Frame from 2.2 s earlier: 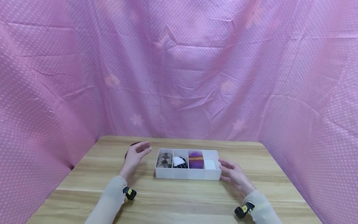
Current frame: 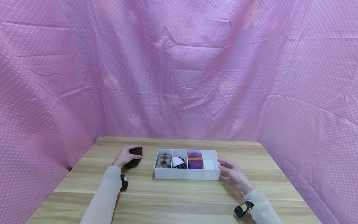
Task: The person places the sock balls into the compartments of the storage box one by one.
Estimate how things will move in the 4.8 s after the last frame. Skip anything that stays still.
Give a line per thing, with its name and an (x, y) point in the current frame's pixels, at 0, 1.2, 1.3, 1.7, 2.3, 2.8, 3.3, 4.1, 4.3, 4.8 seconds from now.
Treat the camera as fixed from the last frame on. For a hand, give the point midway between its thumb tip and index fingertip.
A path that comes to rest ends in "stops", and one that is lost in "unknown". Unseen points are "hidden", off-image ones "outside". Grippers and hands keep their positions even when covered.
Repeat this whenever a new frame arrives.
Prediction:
dark brown sock ball: (134, 157) (135, 157) (135, 157) (136, 152) (147, 146) (160, 146) (170, 146) (182, 147) (184, 147) (194, 150)
left hand: (139, 151) (142, 152) (141, 152) (140, 146) (152, 140) (164, 139) (174, 139) (186, 140) (188, 140) (197, 143)

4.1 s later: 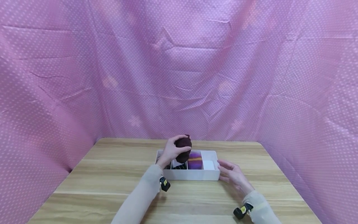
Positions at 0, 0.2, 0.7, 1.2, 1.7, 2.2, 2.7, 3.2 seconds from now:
dark brown sock ball: (183, 149) (186, 150) (195, 152) (204, 155) (211, 157) (212, 159) (211, 161) (210, 163)
left hand: (187, 142) (189, 142) (198, 145) (206, 148) (212, 149) (214, 153) (213, 155) (212, 156)

